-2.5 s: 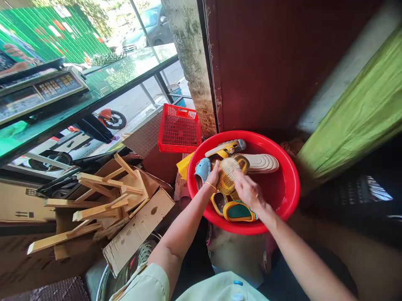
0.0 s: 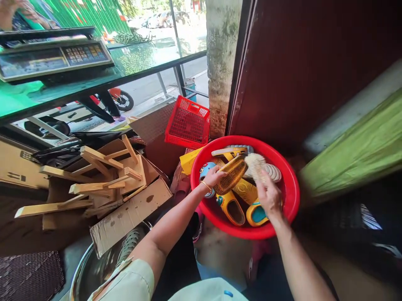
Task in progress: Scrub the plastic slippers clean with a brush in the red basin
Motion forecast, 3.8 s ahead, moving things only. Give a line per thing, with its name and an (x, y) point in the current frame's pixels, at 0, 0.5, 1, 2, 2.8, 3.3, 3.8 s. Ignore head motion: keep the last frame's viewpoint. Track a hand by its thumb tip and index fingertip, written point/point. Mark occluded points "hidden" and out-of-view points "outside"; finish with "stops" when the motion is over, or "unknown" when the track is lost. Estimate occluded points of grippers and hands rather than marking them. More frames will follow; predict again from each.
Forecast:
scrub brush with blue handle: (256, 170) (255, 169) (274, 183) (278, 188) (272, 196) (275, 194) hidden
white perforated clog: (269, 173) (269, 173) (269, 173) (269, 173) (269, 170) (279, 169) (265, 192)
yellow and navy cartoon slipper: (231, 174) (232, 173) (230, 169) (229, 177) (224, 190) stops
left hand: (227, 175)/(225, 175) (230, 185)/(230, 179) (228, 180)/(224, 181) (231, 190)/(231, 190) (257, 182)/(264, 161) (260, 183)/(265, 157) (253, 206)/(249, 176)
right hand: (257, 184)/(257, 172) (259, 182)/(257, 172) (271, 189)/(272, 181) (278, 193)/(278, 184) (275, 203)/(272, 193) (276, 198)/(272, 189) unknown

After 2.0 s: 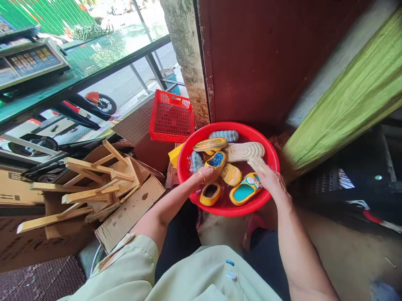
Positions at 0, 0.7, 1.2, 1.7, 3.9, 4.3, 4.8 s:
scrub brush with blue handle: (259, 166) (254, 175) (257, 172) hidden (233, 167) (247, 155) (260, 157)
white perforated clog: (244, 152) (248, 150) (249, 148) (232, 172) (224, 161) (219, 162) (220, 159)
yellow and navy cartoon slipper: (215, 164) (211, 179) stops
left hand: (218, 176)/(218, 176) (242, 164)/(247, 142) (241, 165)/(242, 139) (233, 186)/(227, 159) (212, 171)/(220, 167) (209, 171)/(219, 169) unknown
right hand: (258, 171)/(259, 163) (256, 180)/(255, 172) (257, 176)/(254, 168) unknown

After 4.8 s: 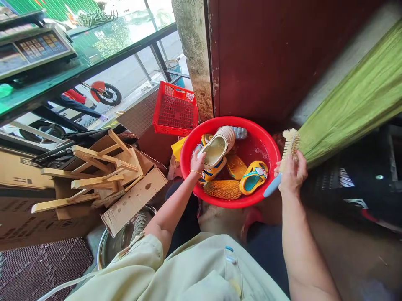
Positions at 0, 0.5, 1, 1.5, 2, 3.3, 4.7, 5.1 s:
scrub brush with blue handle: (261, 152) (275, 154) (270, 155) (276, 161) hidden (265, 155) (257, 163) (251, 156)
white perforated clog: (222, 152) (222, 150) (230, 154) (232, 154) (232, 154) (232, 154) (239, 158) (241, 159)
yellow slipper with teal insole: (253, 178) (253, 178) (253, 178) (257, 178) (246, 169) (216, 151) (209, 147) (209, 147)

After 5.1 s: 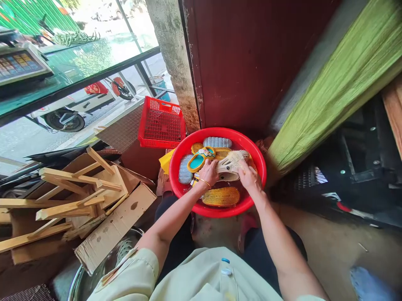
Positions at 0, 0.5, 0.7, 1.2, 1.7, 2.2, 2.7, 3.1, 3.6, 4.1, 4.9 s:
scrub brush with blue handle: (239, 163) (252, 164) (241, 171) (244, 164) (255, 169) (253, 174) (249, 176) (249, 170) (239, 169) (228, 167) (243, 162)
white perforated clog: (229, 167) (217, 155) (222, 151) (215, 151) (219, 160) (220, 162) (218, 156) (215, 152) stops
yellow slipper with teal insole: (251, 162) (251, 162) (251, 162) (251, 162) (251, 162) (251, 162) (251, 162) (251, 162) (222, 162) (201, 162) (190, 161)
left hand: (217, 174)/(218, 163) (204, 173)/(199, 161) (211, 170)/(206, 159) (219, 175)/(211, 159) (214, 177)/(213, 167) (217, 178)/(216, 170) (216, 170)/(216, 163) (218, 174)/(216, 158) (217, 159)/(217, 156) (197, 149)/(201, 151) (222, 174)/(222, 165)
right hand: (240, 171)/(240, 162) (250, 165)/(254, 159) (243, 161)/(242, 157) (244, 160)/(245, 154) (251, 163)/(258, 160) (246, 167)/(259, 163) (240, 171)/(244, 173) (241, 170)/(245, 169) unknown

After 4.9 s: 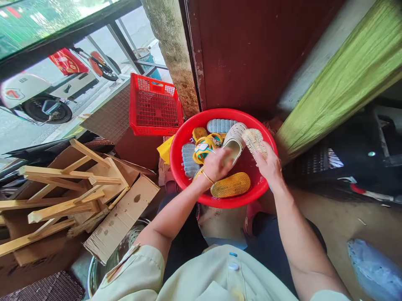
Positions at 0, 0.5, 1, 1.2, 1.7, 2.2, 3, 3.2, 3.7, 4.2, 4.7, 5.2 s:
scrub brush with blue handle: (256, 147) (251, 147) (259, 146) (259, 142) (246, 141) (247, 148) (236, 152) (228, 157) (243, 158) (241, 152) (246, 164) (254, 167)
yellow slipper with green dinosaur: (231, 186) (237, 178) (234, 159) (229, 147) (228, 153) (222, 147) (216, 143) (214, 142) (210, 130) (208, 132) (205, 138) (225, 148)
left hand: (232, 162)/(232, 152) (238, 192)/(239, 174) (237, 170)/(232, 151) (233, 161)/(225, 141) (232, 159)/(227, 145) (213, 144)/(222, 147) unknown
right hand: (256, 152)/(260, 141) (252, 154)/(256, 143) (258, 152)/(263, 140) (256, 154)/(265, 139) (247, 152)/(251, 139) (246, 154)/(248, 143) (232, 157)/(233, 147) (228, 163)/(225, 152) (245, 166)/(244, 153) (243, 161)/(245, 148) (247, 170)/(246, 159) (254, 169)/(254, 161)

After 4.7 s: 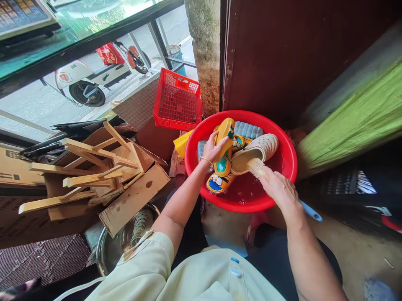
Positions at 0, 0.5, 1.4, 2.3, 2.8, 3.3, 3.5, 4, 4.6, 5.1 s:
scrub brush with blue handle: (260, 171) (268, 176) (258, 162) (257, 162) (254, 161) (255, 153) (250, 152) (237, 162) (250, 152) (248, 152)
light blue cartoon slipper: (202, 150) (202, 150) (202, 150) (199, 163) (202, 157) (217, 157) (224, 157) (224, 152) (236, 160) (232, 153)
yellow slipper with green dinosaur: (224, 138) (243, 151) (258, 144) stops
left hand: (228, 138)/(221, 132) (242, 164)/(239, 147) (243, 176)/(246, 159) (221, 160)/(204, 149) (215, 155)/(208, 139) unknown
right hand: (261, 177)/(261, 166) (268, 178)/(269, 170) (260, 170)/(262, 158) (256, 167)/(260, 156) (255, 166)/(258, 157) (255, 160)/(263, 148) (250, 162)/(256, 149) (240, 173)/(239, 159) (248, 153)/(253, 145) unknown

